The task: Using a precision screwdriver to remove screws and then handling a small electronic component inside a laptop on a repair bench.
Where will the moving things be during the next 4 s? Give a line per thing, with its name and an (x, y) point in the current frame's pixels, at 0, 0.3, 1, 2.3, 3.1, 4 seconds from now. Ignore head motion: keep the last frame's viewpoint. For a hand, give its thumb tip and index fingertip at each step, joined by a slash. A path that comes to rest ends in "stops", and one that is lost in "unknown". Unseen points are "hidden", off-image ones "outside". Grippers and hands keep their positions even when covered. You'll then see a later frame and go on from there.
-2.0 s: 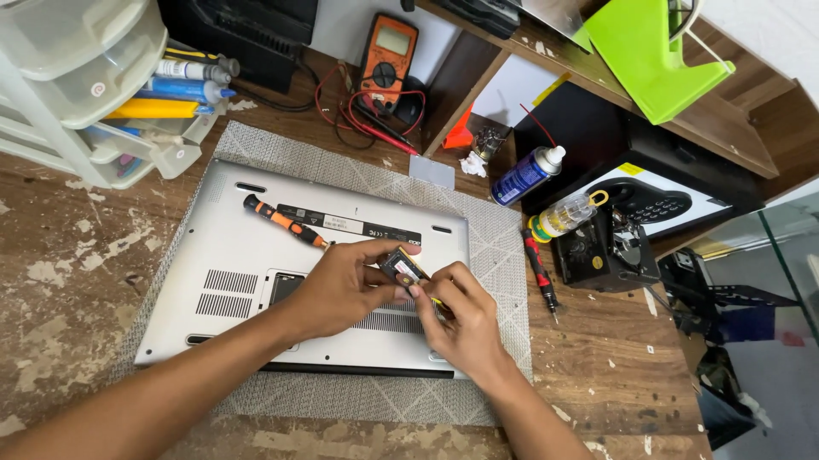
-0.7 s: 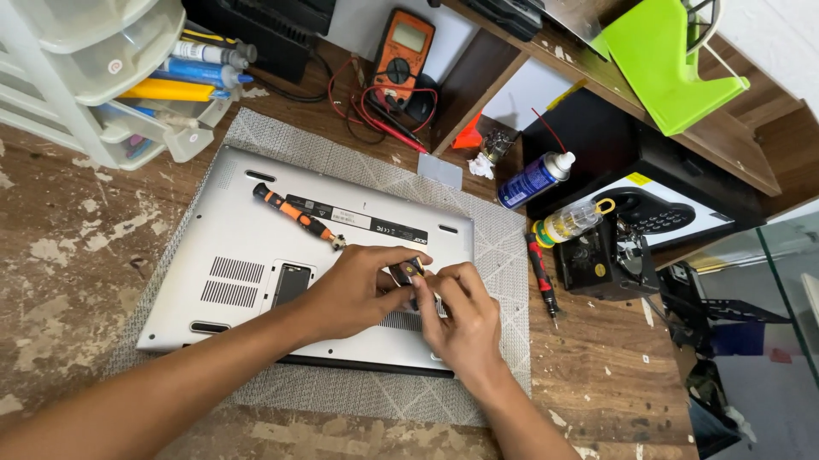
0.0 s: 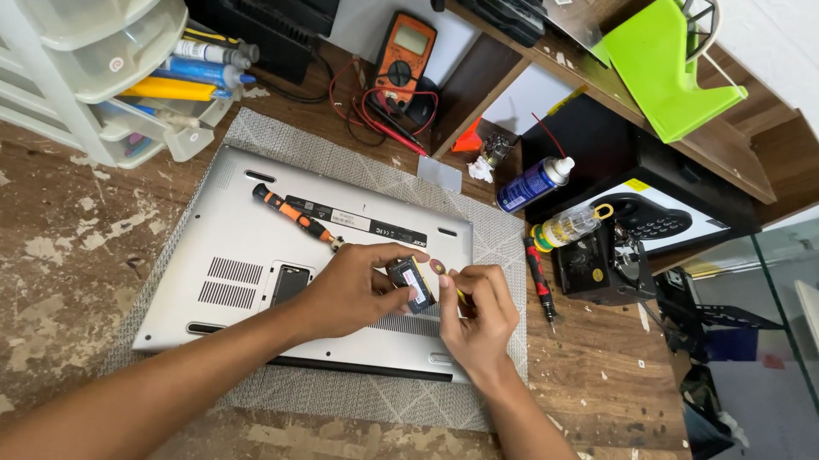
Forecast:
black laptop RAM module: (411, 284) (410, 283) (402, 283) (406, 281) (408, 270) (401, 257)
small yellow-handled cleaning brush: (456, 290) (442, 295) (433, 295) (434, 300) (443, 309) (442, 297)
left hand: (411, 301)/(427, 264) (411, 300)/(428, 268) (413, 301)/(426, 279) (400, 299)/(423, 277) (392, 258)/(415, 248) (381, 243)/(408, 232)
right hand: (448, 274)/(448, 287) (429, 278)/(430, 290) (416, 278)/(419, 292) (407, 291)/(420, 300) (417, 301)/(427, 309) (424, 291)/(436, 301)

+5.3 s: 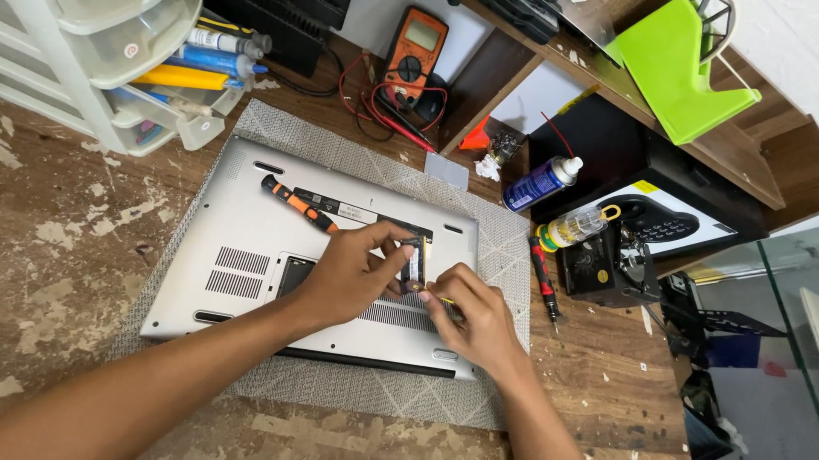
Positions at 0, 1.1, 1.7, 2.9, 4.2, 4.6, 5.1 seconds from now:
black laptop RAM module: (413, 263) (417, 287) hidden (430, 284) (419, 286) (419, 284) (414, 274)
small yellow-handled cleaning brush: (443, 299) (471, 288) (450, 289) (484, 311) (465, 288) stops
left hand: (406, 254)/(417, 245) (414, 259)/(426, 268) (424, 280)/(439, 276) (433, 338)/(441, 241) (428, 334)/(437, 240) (428, 328)/(438, 239) (428, 318)/(428, 231)
right hand: (425, 295)/(430, 301) (448, 281)/(453, 270) (444, 285)/(437, 269) (435, 320)/(474, 260) (467, 294)/(475, 291) (458, 295)/(463, 292) (457, 287)/(446, 280)

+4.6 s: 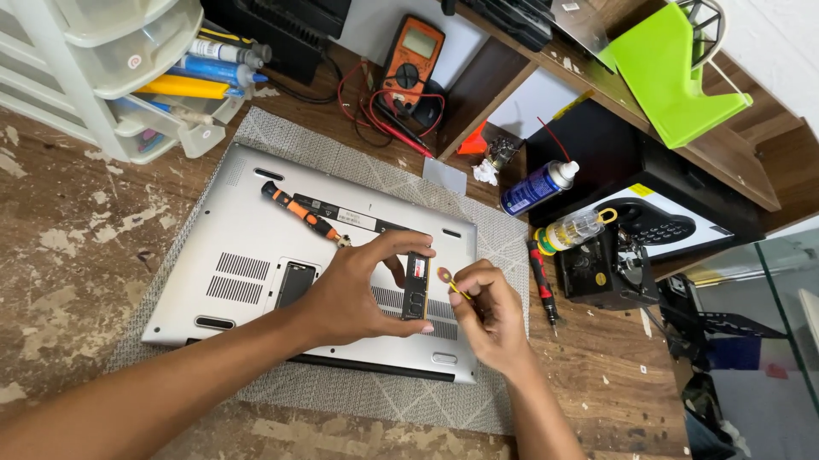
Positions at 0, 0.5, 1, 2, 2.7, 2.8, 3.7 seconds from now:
black laptop RAM module: (416, 286) (411, 276) (410, 280) (410, 275) (411, 279) (412, 275) (405, 267)
small yellow-handled cleaning brush: (458, 291) (456, 289) (441, 289) (471, 285) (465, 286) (444, 298) (456, 288)
left hand: (425, 330)/(434, 241) (425, 319)/(424, 234) (420, 322)/(423, 239) (420, 317)/(418, 234) (419, 324)/(421, 239) (427, 318)/(424, 235) (423, 309)/(414, 233)
right hand: (455, 296)/(460, 294) (454, 289)/(443, 282) (438, 293)/(425, 292) (464, 280)/(457, 278) (461, 286)/(453, 285) (444, 301)/(439, 293) (450, 290)/(447, 281)

